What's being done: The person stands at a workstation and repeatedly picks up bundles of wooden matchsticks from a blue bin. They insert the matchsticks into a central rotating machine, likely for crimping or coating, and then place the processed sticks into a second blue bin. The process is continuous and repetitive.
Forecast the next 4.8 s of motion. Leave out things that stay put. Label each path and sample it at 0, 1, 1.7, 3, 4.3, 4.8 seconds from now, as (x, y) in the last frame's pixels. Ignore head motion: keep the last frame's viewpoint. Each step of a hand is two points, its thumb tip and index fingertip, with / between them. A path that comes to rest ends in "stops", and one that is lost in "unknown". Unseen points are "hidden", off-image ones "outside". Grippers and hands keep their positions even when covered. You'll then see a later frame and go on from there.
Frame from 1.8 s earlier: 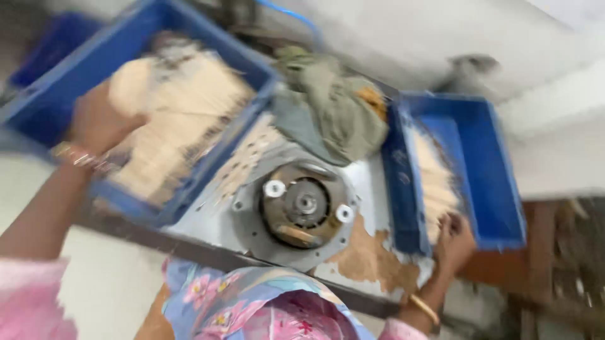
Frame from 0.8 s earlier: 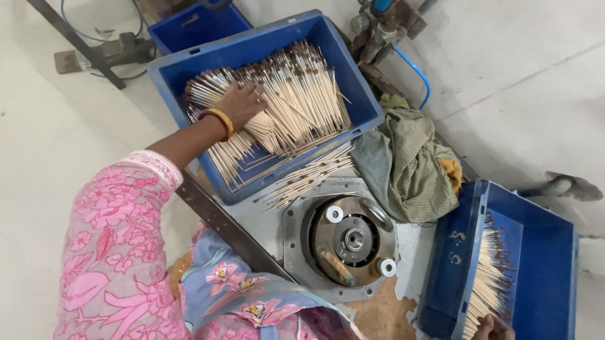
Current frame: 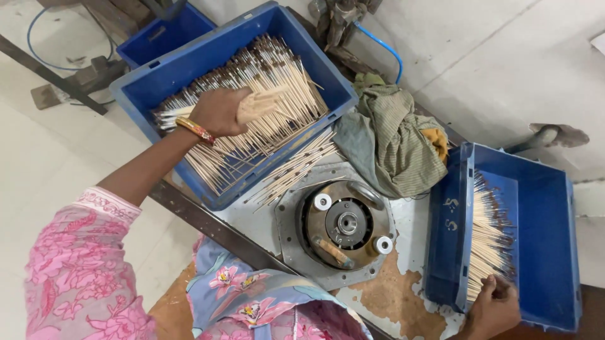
large bundle of thin wooden brush sticks: (227, 110) (237, 107) (292, 276) (274, 265) (314, 281) (374, 243)
single wooden brush stick: hidden hidden hidden (362, 238) (430, 271) (512, 303)
left hand: (242, 127)/(244, 106) (246, 83)/(236, 78) (306, 257)/(314, 240) (289, 246)/(292, 235) (336, 266)/(336, 246) (402, 219)/(401, 203)
right hand: (489, 279)/(490, 279) (487, 274)/(489, 273) (300, 228)/(300, 219) (357, 235)/(356, 234) (427, 272)/(409, 272) (493, 288)/(486, 280)

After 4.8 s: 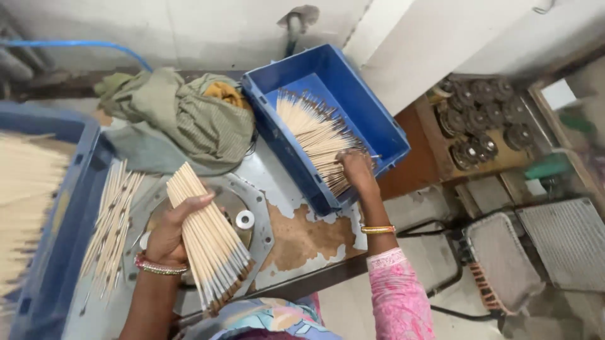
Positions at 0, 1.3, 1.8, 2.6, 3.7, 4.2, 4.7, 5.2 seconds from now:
large bundle of thin wooden brush sticks: (208, 238) outside (147, 325) (158, 314) (168, 285) (157, 300) (171, 298) (149, 294)
left hand: (206, 198)/(202, 182) (95, 325)/(102, 306) (125, 299)/(131, 283) (142, 282)/(137, 267) (175, 272)/(156, 263) (184, 279)/(154, 247) (186, 290)/(181, 264) (152, 275)/(134, 269)
right hand: (344, 160)/(337, 159) (325, 156)/(329, 156) (326, 161)/(330, 159) (336, 162)/(339, 162) (254, 187)/(252, 183) (116, 300)/(105, 293) (171, 292)/(182, 275) (211, 220)/(211, 223)

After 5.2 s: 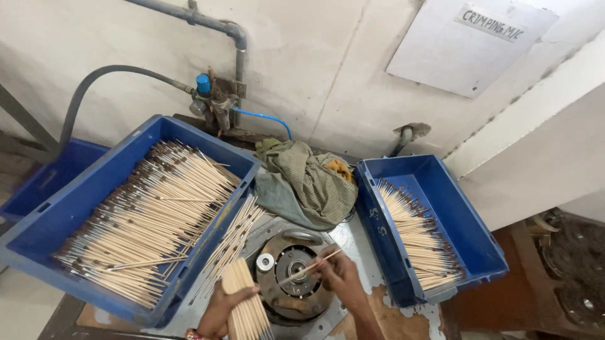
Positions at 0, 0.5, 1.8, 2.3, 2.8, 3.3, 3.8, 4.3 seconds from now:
large bundle of thin wooden brush sticks: (244, 302) (241, 308) (241, 307) (255, 308) (248, 313) (254, 312) (260, 319) (251, 321)
small bunch of wooden brush sticks: (312, 266) (306, 266) (298, 263) (302, 293) (302, 263) (305, 258) (305, 288) (294, 288)
left hand: (256, 286)/(238, 276) (251, 300)/(244, 288) (252, 309)/(246, 295) (268, 315)/(251, 289) (262, 307)/(248, 295) (267, 300)/(253, 291) (275, 317)/(267, 297) (266, 319)/(251, 298)
right hand: (321, 259)/(318, 262) (307, 263)/(311, 266) (303, 269)/(310, 271) (317, 295)/(311, 287) (298, 270)/(301, 272) (315, 268)/(315, 266) (300, 279)/(297, 279) (292, 300)/(295, 278)

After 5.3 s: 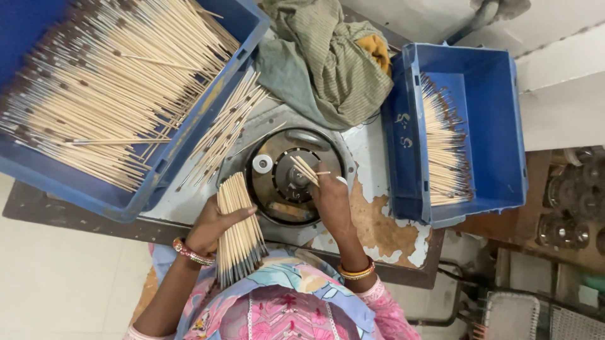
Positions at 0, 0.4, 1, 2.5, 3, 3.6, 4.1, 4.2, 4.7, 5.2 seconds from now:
large bundle of thin wooden brush sticks: (238, 229) (254, 227) (240, 232) (238, 227) (250, 220) (240, 223) (248, 223) (241, 221) (245, 229) (241, 222)
small bunch of wooden brush sticks: (307, 171) (274, 205) (304, 171) (300, 164) (286, 198) (308, 170) (304, 160) (306, 161) (296, 193) (304, 163)
left hand: (252, 211)/(250, 198) (271, 230)/(276, 202) (257, 218)/(252, 198) (252, 211)/(247, 200) (276, 222)/(279, 192) (259, 212)/(253, 193) (265, 211)/(259, 193) (257, 212)/(253, 195) (265, 227)/(267, 196) (253, 210)/(250, 196)
right hand: (318, 180)/(317, 170) (288, 212)/(285, 195) (313, 181)/(312, 168) (312, 179)/(312, 157) (300, 209)/(298, 202) (308, 179)/(309, 157) (321, 176)/(319, 161) (318, 175)/(319, 157) (304, 208)/(296, 196) (313, 174)/(310, 165)

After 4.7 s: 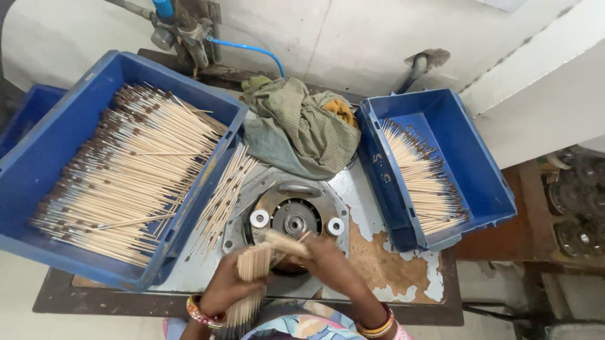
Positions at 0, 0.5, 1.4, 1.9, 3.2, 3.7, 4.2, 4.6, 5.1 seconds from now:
large bundle of thin wooden brush sticks: (248, 288) (245, 284) (247, 278) (249, 278) (248, 280) (245, 273) (251, 277) (250, 274) (246, 272)
small bunch of wooden brush sticks: (290, 246) (295, 218) (297, 221) (312, 203) (301, 238) (296, 217) (294, 219) (303, 224) (294, 220)
left hand: (266, 284)/(265, 253) (255, 270)/(252, 257) (259, 269)/(256, 253) (264, 267)/(255, 253) (269, 279)/(266, 258) (260, 269)/(255, 254) (268, 268)/(259, 252) (265, 272)/(262, 253) (253, 256)/(248, 254)
right hand: (300, 260)/(291, 249) (305, 226)/(301, 219) (304, 229)/(298, 219) (309, 223)/(320, 210) (294, 252)/(294, 241) (305, 228)/(302, 218) (321, 230)/(312, 218) (302, 234)/(298, 223) (310, 229)/(305, 211)

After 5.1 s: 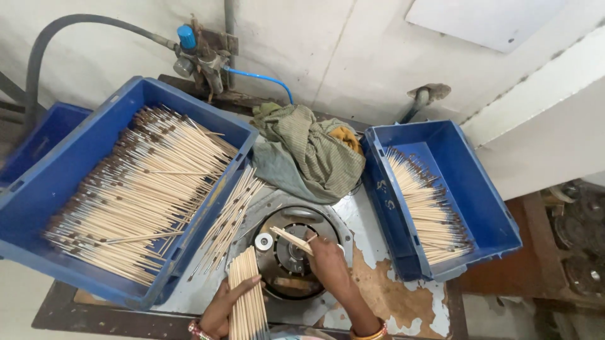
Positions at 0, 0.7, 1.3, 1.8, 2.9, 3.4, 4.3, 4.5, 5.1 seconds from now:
large bundle of thin wooden brush sticks: (247, 295) (248, 291) (252, 295) (258, 300) (250, 317) (247, 308) (229, 308) (239, 310) (232, 308)
small bunch of wooden brush sticks: (296, 241) (299, 235) (286, 260) (290, 277) (279, 287) (300, 243) (424, 227) hidden hidden
left hand: (255, 277)/(249, 276) (264, 283)/(254, 273) (266, 291)/(262, 275) (277, 299)/(278, 278) (270, 308)/(271, 284) (258, 316)/(251, 288) (247, 299)/(245, 291) (256, 300)/(252, 289) (242, 281)/(236, 276)
right hand: (311, 250)/(306, 233) (317, 243)/(319, 234) (289, 269)/(289, 257) (287, 294)/(297, 286) (280, 299)/(283, 285) (315, 253)/(313, 239) (422, 238)/(417, 228) (407, 212)/(410, 208) (357, 225)/(351, 233)

